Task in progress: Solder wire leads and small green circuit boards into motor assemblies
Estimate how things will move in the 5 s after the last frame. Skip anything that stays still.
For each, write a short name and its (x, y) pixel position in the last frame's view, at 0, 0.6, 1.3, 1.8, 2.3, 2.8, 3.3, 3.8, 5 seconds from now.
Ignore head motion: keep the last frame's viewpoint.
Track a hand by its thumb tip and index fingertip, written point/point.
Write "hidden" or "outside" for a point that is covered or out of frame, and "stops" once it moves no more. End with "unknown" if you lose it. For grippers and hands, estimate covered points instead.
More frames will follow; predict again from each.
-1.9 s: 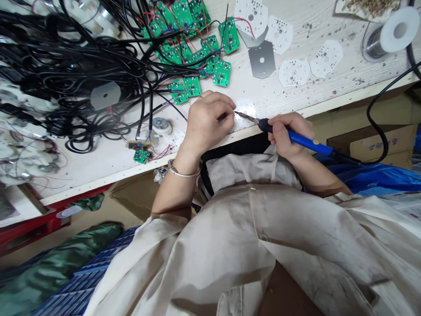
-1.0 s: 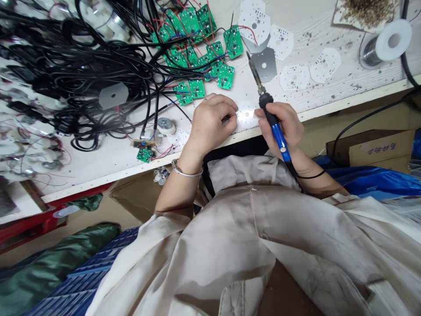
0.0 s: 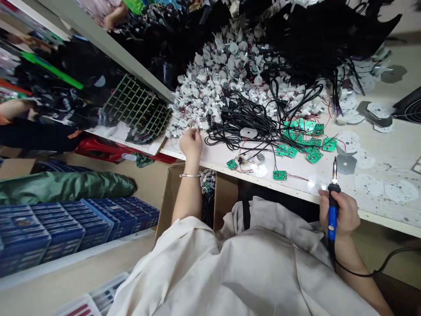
blue soldering iron: (333, 207) (330, 202) (333, 202) (336, 202) (374, 226) (372, 226) (374, 225) (389, 229) (377, 225)
small motor with white plastic mount: hidden (208, 113) (257, 136) (299, 157) (299, 160) (299, 160) (299, 160) (298, 158) (290, 158)
left hand: (196, 131)/(196, 128) (204, 110)/(206, 108) (318, 151)/(302, 130) (310, 178)/(308, 181) (305, 180)/(304, 184) (305, 181)/(304, 184) (305, 180)/(304, 184) (314, 166)/(313, 160) (306, 180)/(305, 182)
right hand: (321, 196)/(331, 192) (320, 193)/(325, 189) (323, 190)/(329, 185) (326, 192)/(332, 186) (361, 209)/(350, 205) (355, 206)/(344, 204) (364, 207)/(349, 205) (390, 213)/(370, 208) (360, 202)/(347, 204)

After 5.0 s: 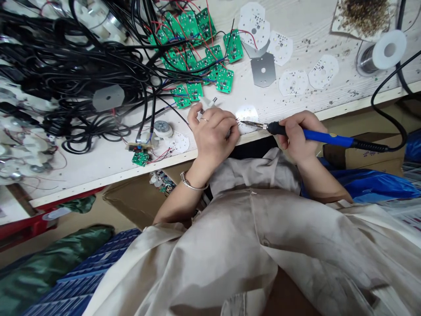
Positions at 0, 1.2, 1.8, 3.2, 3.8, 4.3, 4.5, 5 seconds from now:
blue soldering iron: (307, 134) (303, 134) (306, 134) (326, 117) (299, 107) (284, 108) (285, 118) (358, 71)
white LED plate with gray back: (247, 118) (247, 118) (247, 118) (247, 118) (95, 84) (129, 112) stops
white LED plate with gray back: (293, 83) (293, 83) (293, 83) (293, 83) (280, 97) (264, 113) (257, 115) (257, 110)
small motor with white plastic mount: (207, 104) (208, 106) (207, 104) hidden (154, 140) (138, 137) stops
left hand: (235, 123)/(236, 126) (235, 122)/(235, 126) (235, 122)/(236, 126) (229, 131)/(231, 126) (116, 125)/(125, 131) (223, 100)/(214, 84) (239, 103)/(232, 86) (233, 127)/(240, 124)
right hand: (287, 119)/(279, 126) (282, 121)/(276, 127) (287, 120)/(279, 124) (312, 112)/(317, 94) (285, 109)/(282, 89) (270, 115)/(268, 92) (270, 119)/(268, 102) (363, 43)/(361, 24)

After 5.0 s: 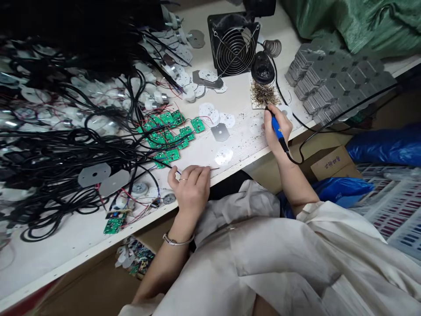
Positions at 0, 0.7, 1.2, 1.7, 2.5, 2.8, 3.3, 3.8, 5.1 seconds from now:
blue soldering iron: (275, 124) (274, 118) (275, 132) (225, 163) (253, 165) stops
white LED plate with gray back: (224, 157) (224, 157) (224, 157) (218, 168) stops
left hand: (208, 173)/(213, 169) (210, 170)/(211, 172) (208, 171)/(208, 175) stops
right hand: (268, 113)/(266, 104) (266, 108)/(267, 101) (263, 128)/(267, 113) (221, 166)/(210, 158) (248, 162)/(231, 155) (238, 166)/(232, 167) stops

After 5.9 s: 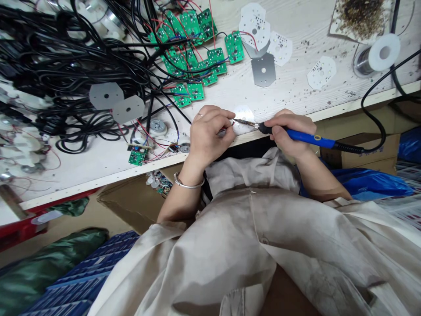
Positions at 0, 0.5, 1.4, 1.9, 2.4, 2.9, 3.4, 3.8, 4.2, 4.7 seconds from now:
blue soldering iron: (291, 133) (292, 134) (271, 136) (269, 136) (266, 138) (267, 134) (272, 130) (306, 129) (302, 129) (302, 129)
small motor with white plastic mount: hidden hidden hidden hidden hidden (20, 57) (203, 109) stops
left hand: (230, 125)/(231, 130) (230, 126)/(230, 130) (226, 126)/(226, 125) outside unknown
right hand: (272, 128)/(263, 127) (273, 128)/(263, 127) (259, 129)/(254, 120) (259, 130)/(253, 124) (256, 129)/(253, 125) (256, 130)/(253, 122) (264, 132)/(259, 121) (296, 115)/(279, 122) (287, 118)/(273, 123) (286, 118)/(272, 124)

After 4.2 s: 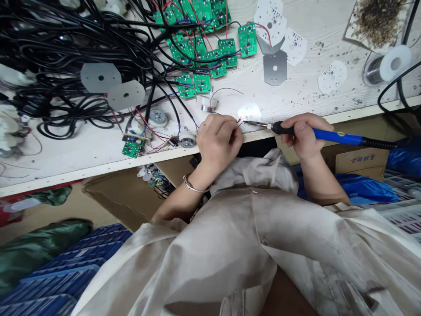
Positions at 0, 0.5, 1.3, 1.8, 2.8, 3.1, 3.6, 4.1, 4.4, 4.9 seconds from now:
blue soldering iron: (310, 133) (310, 133) (321, 131) (372, 74) (356, 110) (311, 132) (308, 133) (311, 133) (307, 120) (276, 128)
small motor with white plastic mount: (209, 104) (209, 104) (209, 104) (209, 104) (209, 104) (209, 104) (209, 104) (209, 104) (209, 104) (220, 115)
left hand: (236, 128)/(237, 129) (235, 127)/(237, 130) (235, 129)/(238, 131) (234, 126)/(237, 129) (237, 126)/(239, 129) (239, 124)/(239, 126) (237, 124)/(238, 126) (237, 124)/(237, 126) (237, 124)/(238, 125) (233, 111)/(230, 106)
right hand: (296, 120)/(280, 125) (295, 121)/(279, 125) (310, 119)/(291, 120) (379, 46)/(379, 33) (356, 90)/(329, 92) (299, 118)/(285, 122) (291, 122)/(277, 127) (299, 119)/(282, 125) (299, 121)/(293, 104) (264, 131)/(260, 112)

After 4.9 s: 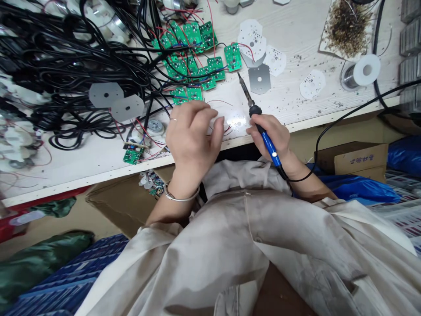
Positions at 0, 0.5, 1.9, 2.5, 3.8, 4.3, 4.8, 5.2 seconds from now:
blue soldering iron: (262, 132) (260, 132) (291, 136) (296, 133) (283, 87) (267, 105) (264, 129) (268, 144)
white LED plate with gray back: (237, 122) (237, 122) (237, 122) (237, 122) (132, 89) (125, 99) stops
gray-backed LED plate: (259, 79) (259, 79) (259, 79) (259, 79) (264, 89) (262, 113) (248, 121) (249, 124)
small motor with white plastic mount: (212, 123) hidden (201, 110) (202, 109) (169, 129) (159, 120) stops
green circuit board with leads: (195, 94) (195, 94) (195, 94) (195, 94) (195, 94) (195, 94) (187, 109) (190, 113)
left hand: (222, 119)/(220, 114) (235, 121)/(231, 123) (230, 125)/(232, 130) (228, 127)/(232, 130) (127, 123)/(130, 121) (134, 119)/(126, 106) (214, 114)/(206, 104) (216, 121)/(219, 120)
right hand: (253, 135)/(247, 118) (249, 131)/(242, 116) (275, 125)/(262, 130) (285, 121)/(273, 119) (276, 93)/(266, 74) (257, 111)/(251, 95) (253, 124)/(245, 116) (254, 136)/(245, 135)

